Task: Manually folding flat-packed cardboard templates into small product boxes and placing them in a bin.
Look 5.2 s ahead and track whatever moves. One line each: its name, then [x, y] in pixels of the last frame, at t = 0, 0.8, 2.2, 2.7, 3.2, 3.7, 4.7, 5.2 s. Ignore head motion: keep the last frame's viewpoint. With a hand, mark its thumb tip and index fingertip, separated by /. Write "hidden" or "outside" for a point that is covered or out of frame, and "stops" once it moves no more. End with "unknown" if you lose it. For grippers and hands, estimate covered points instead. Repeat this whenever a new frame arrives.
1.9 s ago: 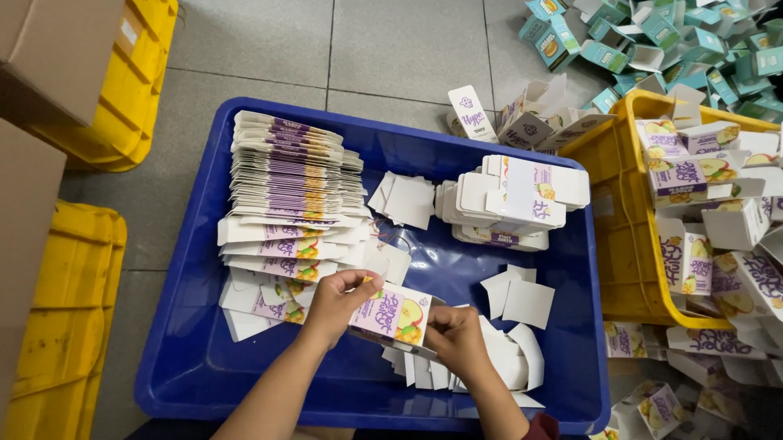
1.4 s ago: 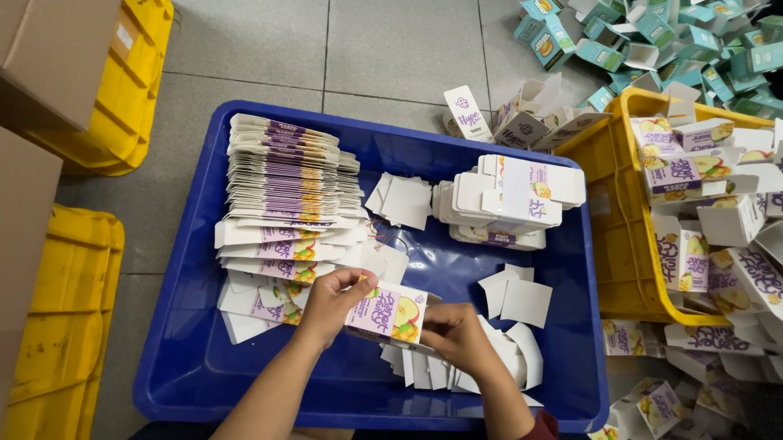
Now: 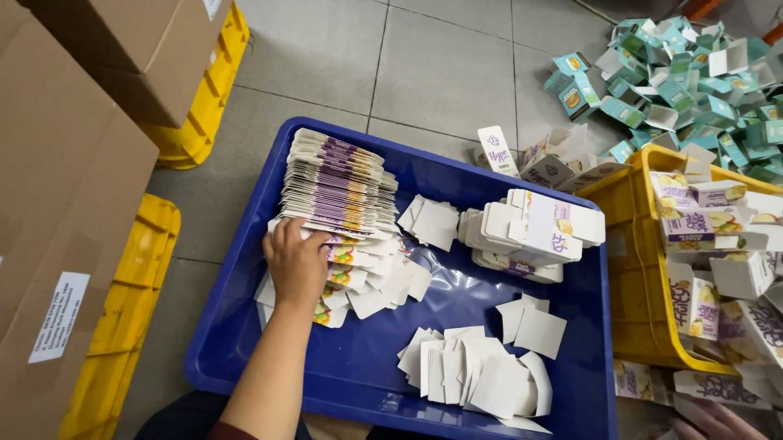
white and purple fruit-print carton: [321, 237] [364, 246] [406, 344] [438, 293] [435, 314] [423, 329] [420, 335] [421, 337]
left hand: [323, 251]/[327, 239] [328, 244]/[330, 242] [387, 291]/[404, 295] [435, 312]/[432, 278] [422, 303]/[430, 259] [427, 308]/[426, 295] [438, 327]/[428, 280] [438, 326]/[433, 277]

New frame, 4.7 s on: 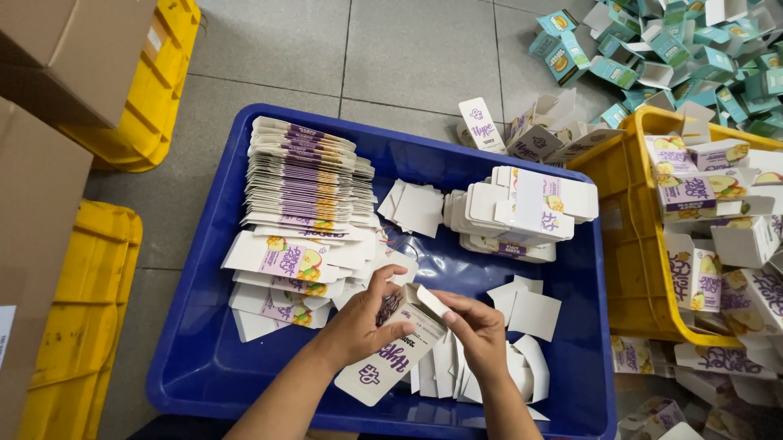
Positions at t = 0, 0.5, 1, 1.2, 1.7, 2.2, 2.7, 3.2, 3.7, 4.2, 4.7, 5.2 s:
white and purple fruit-print carton: [399, 335] [400, 338] [401, 338] [402, 338] [401, 336] [399, 335] [402, 336] [421, 326] [417, 321] [384, 278] [385, 277] [369, 255]
white cardboard insert: hidden hidden hidden hidden hidden hidden hidden hidden hidden hidden [466, 350] [475, 290]
left hand: [417, 327]/[406, 275] [416, 326]/[411, 271] [416, 323]/[417, 276] [418, 324]/[420, 280] [413, 316]/[421, 286] [410, 317]/[421, 293] [406, 309]/[407, 295] [388, 288]/[404, 263] [399, 330]/[412, 290] [376, 292]/[375, 257] [378, 293]/[372, 254] [356, 265]/[376, 254]
right hand: [445, 313]/[437, 298] [440, 316]/[437, 303] [442, 315]/[439, 302] [442, 315]/[438, 302] [430, 334]/[433, 301] [428, 331]/[430, 310] [436, 322]/[436, 295] [411, 337]/[429, 289] [421, 368]/[434, 287] [465, 366]/[461, 329] [465, 369]/[467, 336] [492, 296]/[496, 275]

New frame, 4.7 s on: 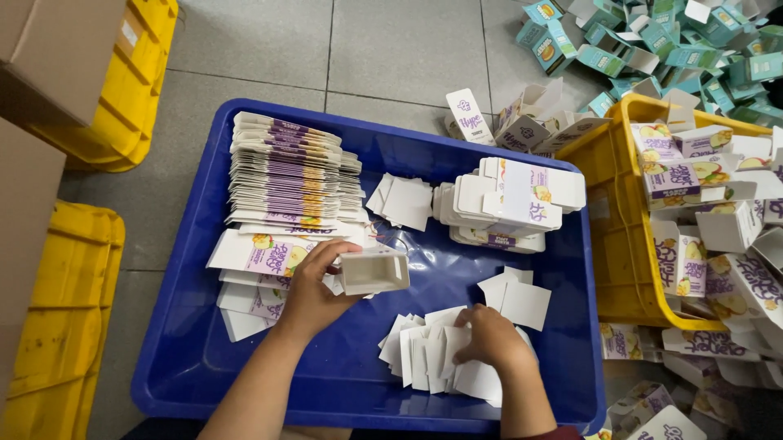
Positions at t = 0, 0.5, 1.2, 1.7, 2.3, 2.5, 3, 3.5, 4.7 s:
white and purple fruit-print carton: [373, 271] [356, 250] [395, 299] [388, 292] [415, 330] [404, 309] [378, 281] [381, 279] [394, 307]
white cardboard insert: [458, 342] [466, 282] [451, 286] [438, 290] [449, 287] [453, 286] [463, 283] [436, 293] [433, 310]
left hand: [367, 288]/[359, 249] [343, 260]/[364, 248] [380, 320]/[393, 302] [376, 319]/[388, 302] [394, 360]/[410, 325] [386, 342]/[394, 311] [370, 309]/[365, 263] [371, 297]/[360, 249] [383, 282]/[389, 274]
right hand: [457, 361]/[459, 328] [482, 287]/[486, 266] [417, 307]/[418, 291] [436, 298]/[443, 287] [428, 312]/[437, 296] [433, 299]/[447, 268] [464, 301]/[470, 272] [438, 316]/[445, 293] [425, 318]/[417, 312]

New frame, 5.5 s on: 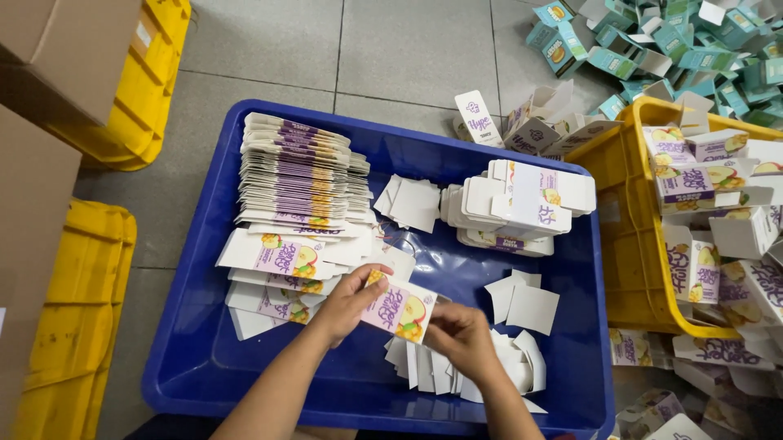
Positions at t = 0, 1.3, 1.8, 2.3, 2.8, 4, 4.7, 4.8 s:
white and purple fruit-print carton: [283, 254] [277, 235] [353, 236] [395, 269] [426, 258] [395, 307] [394, 324] [389, 325]
left hand: [384, 281]/[391, 278] [291, 247]/[304, 236] [315, 243]/[316, 230] [368, 274]/[370, 261] [382, 287]/[368, 254] [377, 277]/[385, 249] [397, 313]/[399, 284] [396, 318]/[401, 290]
right hand: [422, 325]/[415, 310] [663, 365]/[690, 328] [420, 305]/[429, 273] [428, 285]/[415, 265] [434, 287]/[440, 266] [412, 304]/[437, 251] [448, 292]/[432, 302] [436, 298]/[446, 293]

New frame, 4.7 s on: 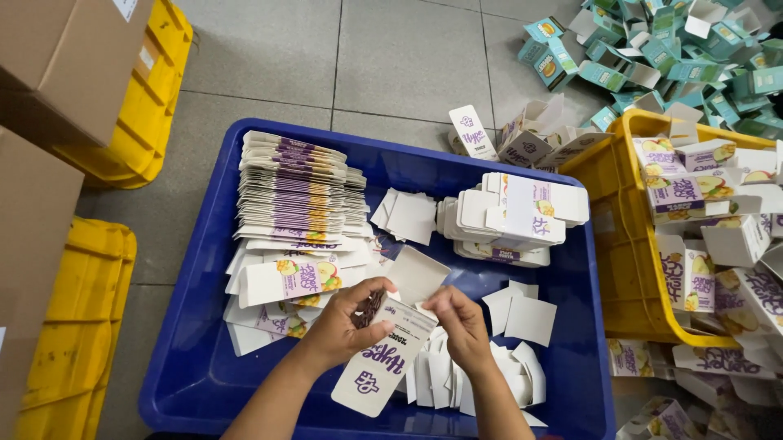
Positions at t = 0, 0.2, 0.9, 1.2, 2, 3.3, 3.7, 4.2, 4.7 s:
white and purple fruit-print carton: [389, 336] [384, 337] [385, 342] [386, 341] [384, 341] [384, 281] [385, 274] [380, 266] [346, 250]
left hand: [392, 325]/[395, 297] [392, 330]/[396, 302] [392, 334]/[397, 289] [394, 335]/[396, 282] [390, 326]/[399, 284] [377, 308]/[366, 264] [380, 309]/[370, 266] [376, 306]/[366, 263] [361, 300]/[348, 261]
right hand: [443, 303]/[428, 314] [431, 310]/[442, 304] [433, 309]/[422, 290] [431, 308]/[417, 292] [413, 331]/[410, 299] [417, 345]/[399, 328] [419, 368]/[415, 354] [420, 369]/[420, 356] [417, 327]/[412, 320]

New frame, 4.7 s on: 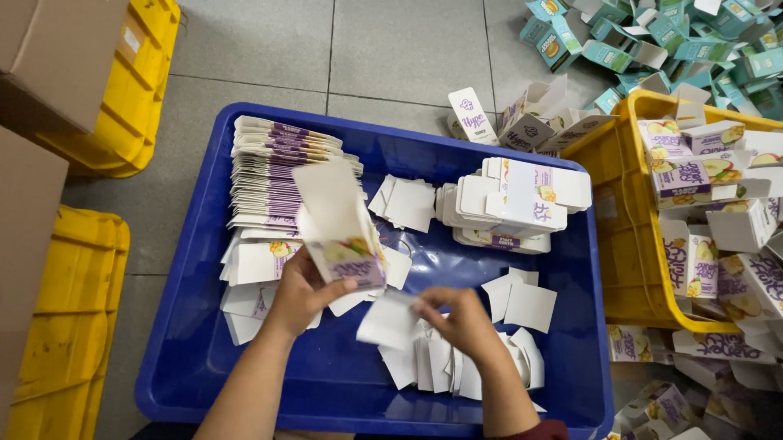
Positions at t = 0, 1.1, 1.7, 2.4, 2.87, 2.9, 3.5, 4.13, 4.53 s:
white and purple fruit-print carton: [341, 238] [377, 267] [374, 276] [376, 293] [377, 298] [380, 299] [384, 305] [382, 301] [402, 292]
white cardboard insert: [390, 320] [465, 258] [428, 286] [417, 310] [413, 314] [416, 315] hidden hidden hidden
left hand: [357, 289]/[343, 249] [359, 308]/[353, 255] [362, 314]/[367, 257] [365, 279]/[362, 249] [369, 278]/[366, 249] [370, 280]/[368, 250] [374, 281]/[376, 259] [368, 277]/[372, 264] [360, 267]/[359, 247]
right hand: [414, 315]/[410, 308] [463, 274]/[470, 243] [434, 304]/[424, 282] [420, 317]/[421, 303] [417, 320]/[412, 311] [417, 319]/[413, 310] [416, 315]/[412, 323] [409, 314]/[405, 306] [436, 324]/[439, 316]

